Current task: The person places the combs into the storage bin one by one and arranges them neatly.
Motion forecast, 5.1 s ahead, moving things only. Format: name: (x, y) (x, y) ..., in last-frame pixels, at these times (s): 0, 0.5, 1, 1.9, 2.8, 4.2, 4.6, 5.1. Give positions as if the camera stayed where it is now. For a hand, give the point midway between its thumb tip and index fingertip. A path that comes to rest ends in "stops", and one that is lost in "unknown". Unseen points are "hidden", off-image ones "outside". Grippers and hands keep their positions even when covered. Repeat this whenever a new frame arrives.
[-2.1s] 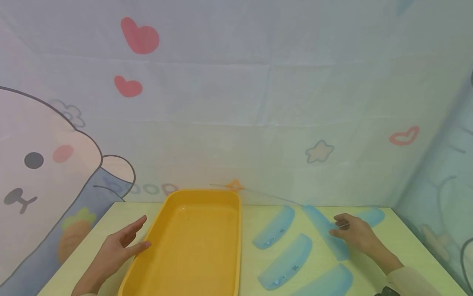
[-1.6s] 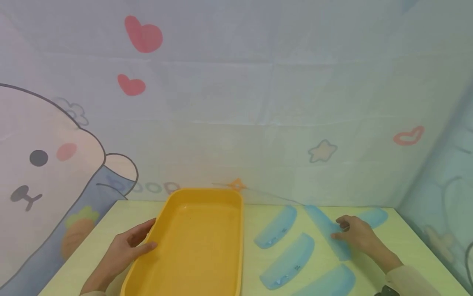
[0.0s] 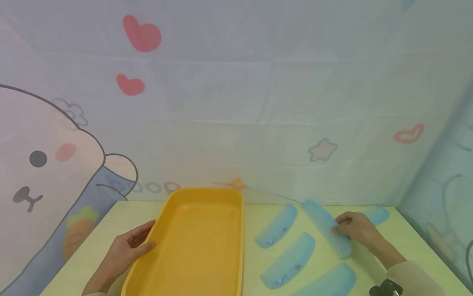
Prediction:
translucent blue comb: (326, 227) (317, 219) (300, 212) (253, 214) (205, 238) (186, 280) (187, 287) (187, 289)
right hand: (327, 220) (318, 212) (301, 206) (260, 208) (218, 229) (199, 264) (199, 271) (200, 276)

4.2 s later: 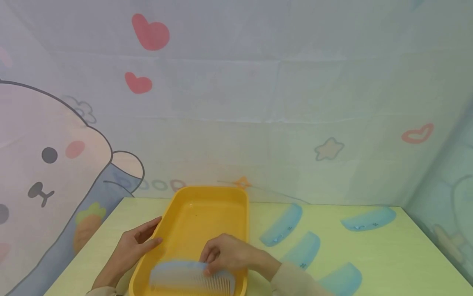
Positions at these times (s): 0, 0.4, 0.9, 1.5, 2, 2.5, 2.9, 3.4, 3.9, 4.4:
translucent blue comb: (192, 276) (193, 283) stops
right hand: (205, 261) (205, 267) (205, 273) (205, 271) (213, 251) (241, 232) (262, 222) (280, 213) (301, 202) (321, 201)

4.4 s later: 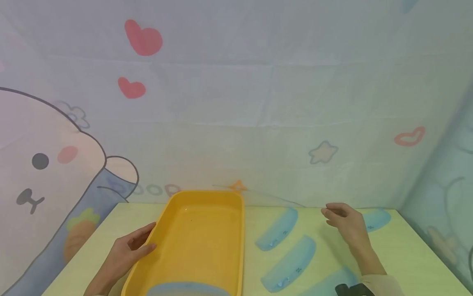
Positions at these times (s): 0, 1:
right hand: (316, 204) (336, 212)

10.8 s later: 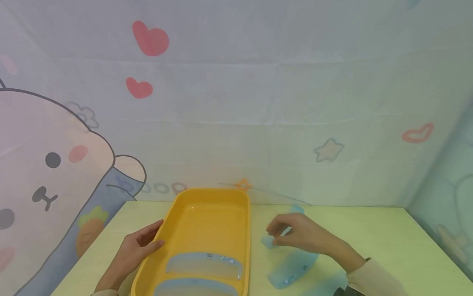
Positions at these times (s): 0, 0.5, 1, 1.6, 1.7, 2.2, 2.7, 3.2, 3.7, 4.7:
translucent blue comb: (330, 287) (330, 287) (330, 287) (336, 287) (336, 287) (332, 289) (326, 289) (326, 288) (318, 274) (285, 234)
right hand: (266, 233) (296, 243) (322, 255) (335, 273) (336, 274) (333, 278) (331, 278) (334, 276) (331, 259) (297, 230)

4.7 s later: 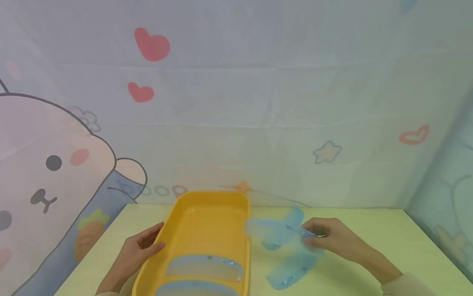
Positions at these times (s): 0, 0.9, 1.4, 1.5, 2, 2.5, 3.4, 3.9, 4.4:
translucent blue comb: (284, 234) (240, 217) (220, 219) (216, 221) (207, 229) (209, 236) (208, 244) stops
right hand: (297, 231) (256, 217) (236, 216) (233, 217) (222, 222) (221, 227) (226, 237) (225, 240) (223, 224)

